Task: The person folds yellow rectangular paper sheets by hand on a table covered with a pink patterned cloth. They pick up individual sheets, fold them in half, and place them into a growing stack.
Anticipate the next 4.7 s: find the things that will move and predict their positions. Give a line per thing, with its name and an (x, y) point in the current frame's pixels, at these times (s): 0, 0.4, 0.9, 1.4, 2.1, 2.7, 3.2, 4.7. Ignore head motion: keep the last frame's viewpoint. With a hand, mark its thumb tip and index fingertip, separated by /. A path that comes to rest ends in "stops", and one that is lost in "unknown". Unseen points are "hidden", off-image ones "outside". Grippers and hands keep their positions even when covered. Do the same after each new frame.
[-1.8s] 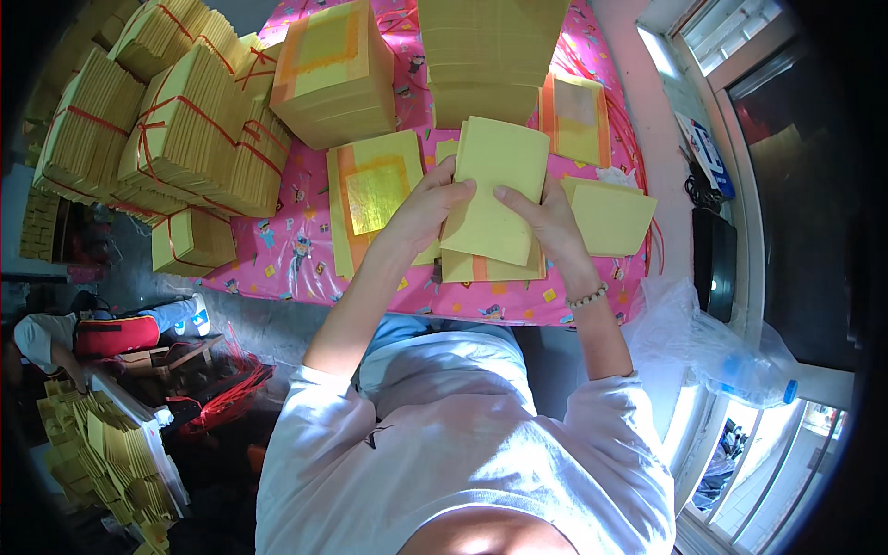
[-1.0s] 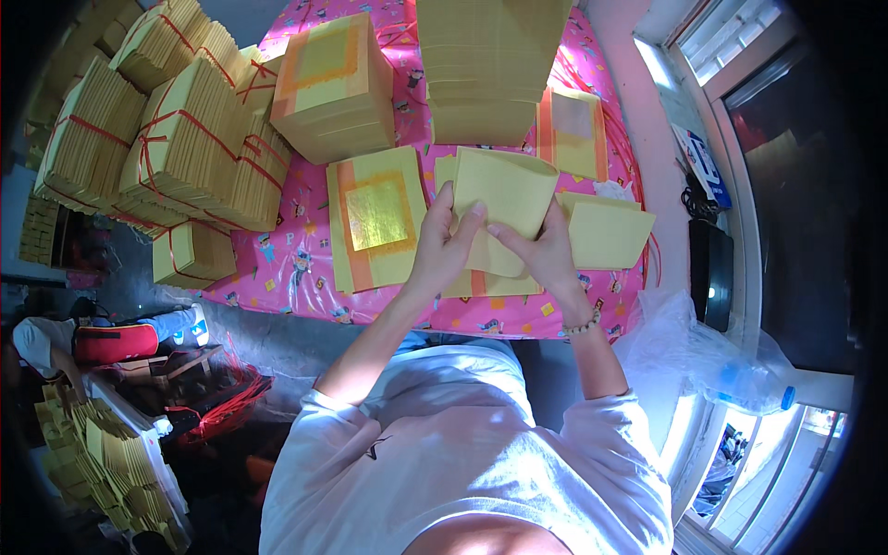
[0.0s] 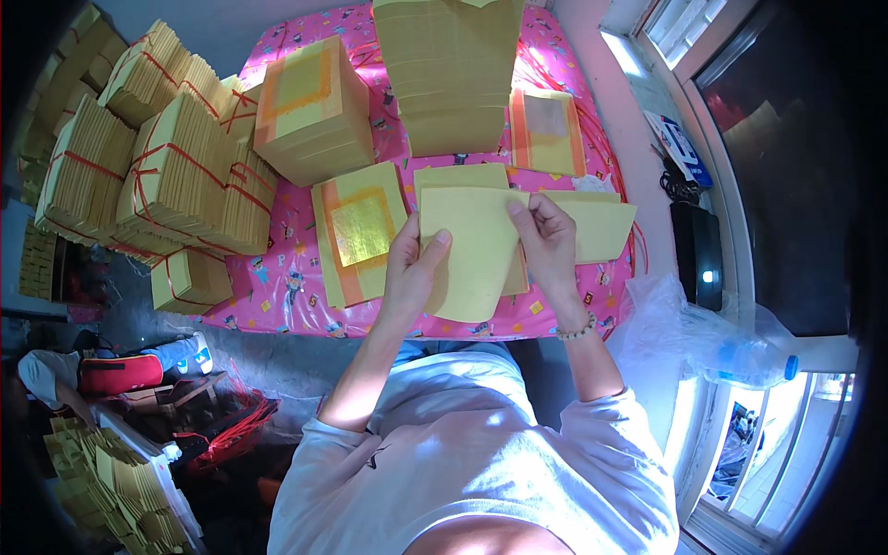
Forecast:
yellow paper sheets: (470, 251) (451, 244) (463, 227) (472, 197) (581, 241) (572, 233) (577, 233) (588, 222)
yellow paper sheets with silver foil: (465, 178) (465, 178) (465, 178) (465, 178) (465, 178) (465, 178) (465, 178) (469, 229)
left hand: (447, 231)/(448, 208) (425, 234)/(423, 214) (432, 207)/(426, 186) (432, 179)/(418, 154) (548, 236)/(554, 206) (550, 212)/(543, 190) (546, 210)/(551, 190) (450, 295)/(446, 290)
right hand: (507, 209)/(509, 222) (473, 251)/(484, 254) (480, 256)/(486, 260) (491, 253)/(495, 261) (612, 248)/(616, 239) (600, 241)/(604, 244) (604, 240)/(618, 236) (507, 283)/(508, 278)

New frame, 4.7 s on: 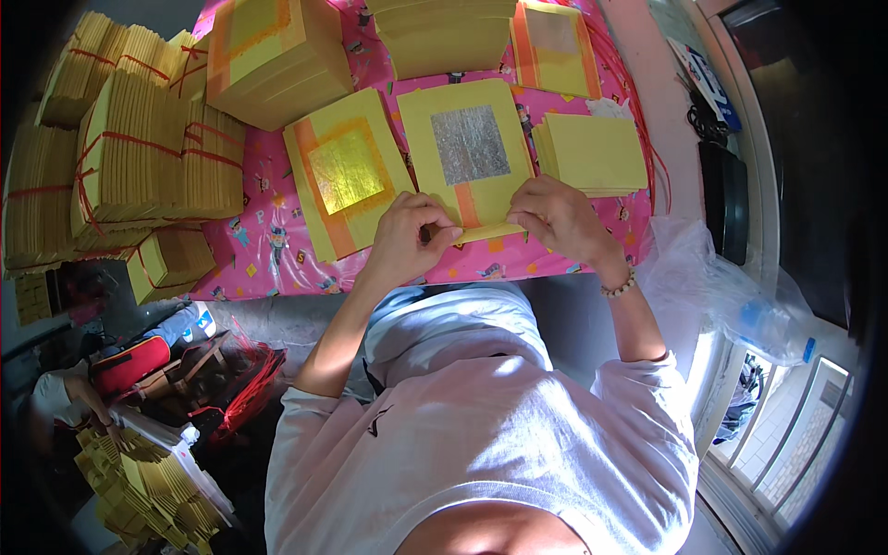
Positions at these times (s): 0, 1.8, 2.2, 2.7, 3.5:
yellow paper sheets with silver foil: (469, 155) (461, 136) (455, 136) (454, 142) (493, 160)
left hand: (454, 236)/(448, 230) (399, 182)/(380, 163) (394, 177)/(373, 156) (395, 169)/(381, 153) (412, 191)/(410, 172)
right hand: (519, 220)/(519, 214) (560, 97)/(519, 88) (568, 97)/(521, 93) (563, 98)/(522, 101) (612, 91)/(569, 106)

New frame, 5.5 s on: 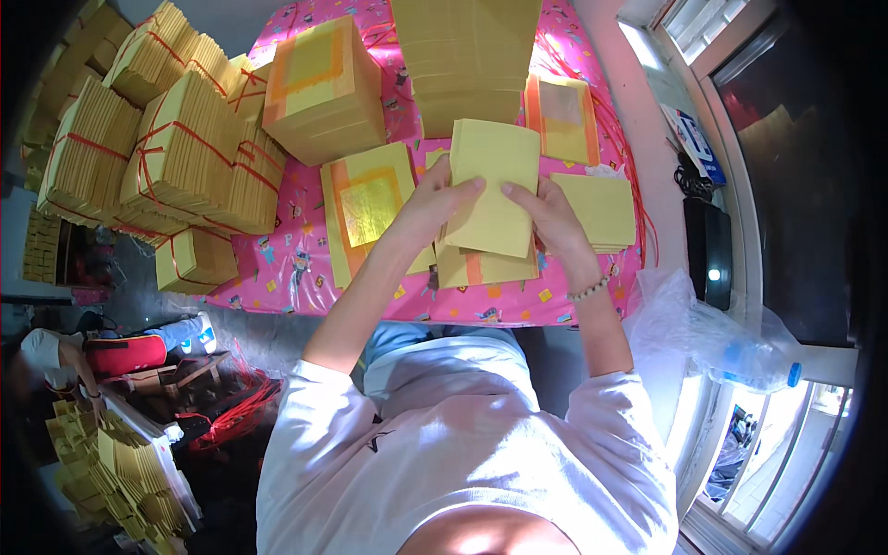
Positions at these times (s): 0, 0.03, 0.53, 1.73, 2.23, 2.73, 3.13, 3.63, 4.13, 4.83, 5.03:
yellow paper sheets with silver foil: (493, 187) (493, 187) (495, 189) (487, 232) (486, 246) (491, 231) (495, 219) (582, 203) (587, 224) (593, 206) (593, 206)
left hand: (483, 180)/(483, 158) (483, 178)/(485, 157) (489, 179)/(493, 161) (473, 231)/(474, 195) (470, 240)/(471, 206) (476, 224)/(477, 194) (479, 214)/(482, 186) (562, 189)/(559, 166) (565, 205)/(561, 178) (487, 247)/(486, 223) (466, 295)/(464, 266)
right hand: (505, 186)/(498, 176) (506, 184)/(498, 176) (509, 182)/(499, 177) (532, 192)/(522, 191) (512, 236)/(502, 228) (506, 267)/(496, 260) (517, 271)/(514, 263) (616, 218)/(625, 210) (611, 241)/(625, 238) (584, 240)/(592, 227) (517, 289)/(514, 264)

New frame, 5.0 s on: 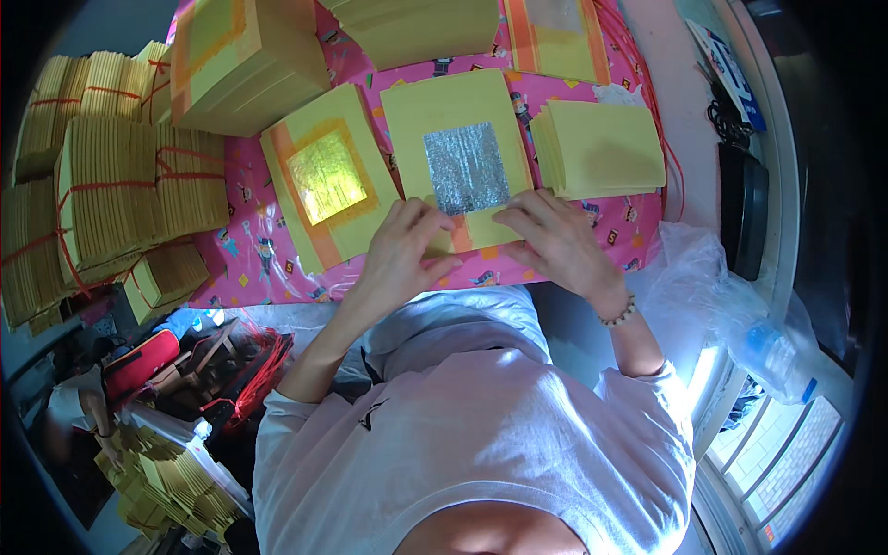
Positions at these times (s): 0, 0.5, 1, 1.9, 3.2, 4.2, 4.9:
yellow paper sheets with silver foil: (462, 162) (463, 159) (461, 158) (442, 162) (470, 163) (478, 187) (467, 200)
left hand: (455, 261)/(447, 229) (451, 245)/(444, 236) (449, 239)/(443, 235) (405, 211)/(408, 173) (456, 144)/(455, 121) (450, 181)/(444, 145) (440, 182)/(441, 152)
right hand: (515, 249)/(509, 222) (509, 238)/(511, 227) (510, 233)/(509, 228) (451, 220)/(486, 101) (475, 164)/(475, 130) (494, 179)/(495, 137) (494, 200)/(482, 187)

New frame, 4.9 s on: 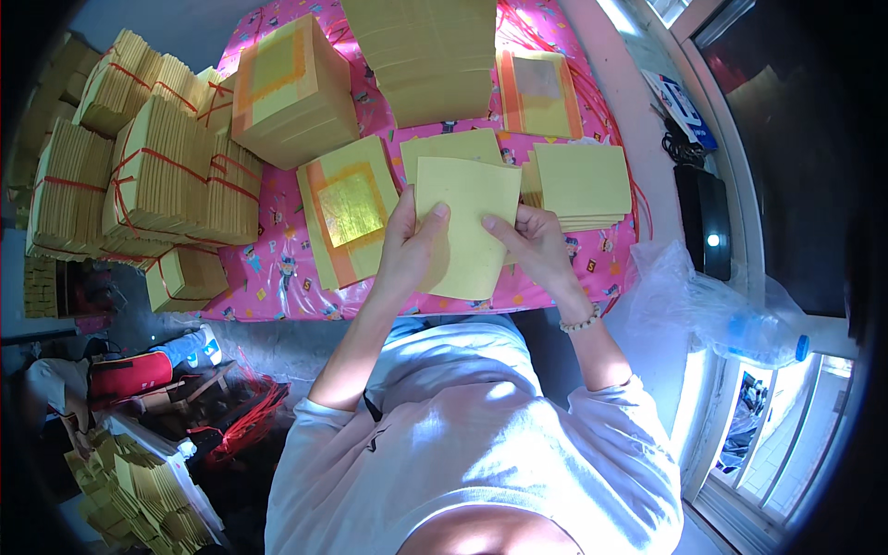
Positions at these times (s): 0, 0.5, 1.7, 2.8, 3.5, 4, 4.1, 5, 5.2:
yellow paper sheets with silver foil: (465, 228) (457, 224) (568, 175) (579, 174) stops
yellow paper sheets with silver foil: (451, 146) (451, 146) (451, 146) (451, 146) (451, 146) (460, 199) (460, 198) (462, 200) (476, 204)
left hand: (445, 204)/(445, 184) (439, 202)/(438, 181) (519, 173)/(507, 150) (479, 224)/(477, 200) (450, 276)/(445, 259) (448, 272)/(446, 259) (448, 272)/(445, 258) (432, 230)/(433, 206) (442, 246)/(445, 217)
right hand: (486, 222)/(477, 216) (480, 250)/(471, 246) (616, 189)/(615, 184) (615, 194)/(617, 186) (493, 268)/(491, 256) (491, 261)/(492, 255) (491, 261)/(492, 255) (469, 236)/(508, 170) (461, 251)/(479, 186)

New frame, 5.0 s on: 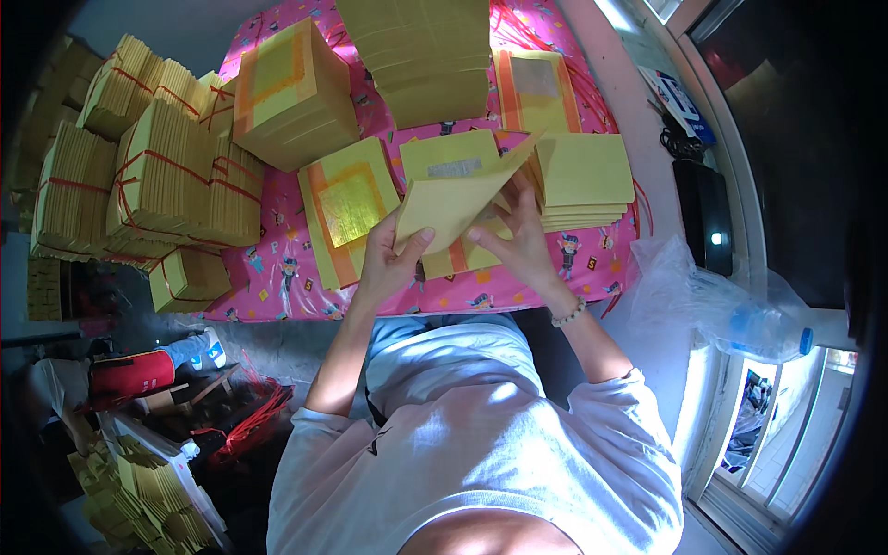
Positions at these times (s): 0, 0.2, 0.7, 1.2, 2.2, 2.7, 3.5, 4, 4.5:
yellow paper sheets with silver foil: (461, 198) (475, 202) (471, 217) (479, 213) (488, 215) (484, 216) (492, 228) stops
left hand: (431, 229)/(432, 204) (442, 245)/(445, 216) (454, 229)/(444, 192) (462, 205)/(466, 182) (471, 209)/(465, 180) (462, 206)/(461, 185) (473, 196)/(473, 178) (468, 206)/(471, 184) (469, 198)/(472, 179)
right hand: (468, 234)/(507, 168) (460, 250)/(478, 185) (468, 237)/(475, 201) (481, 214)/(493, 185) (486, 227)/(505, 180) (494, 216)/(502, 189) (520, 188)/(508, 181) (533, 188)/(522, 195) (506, 226)/(499, 220)

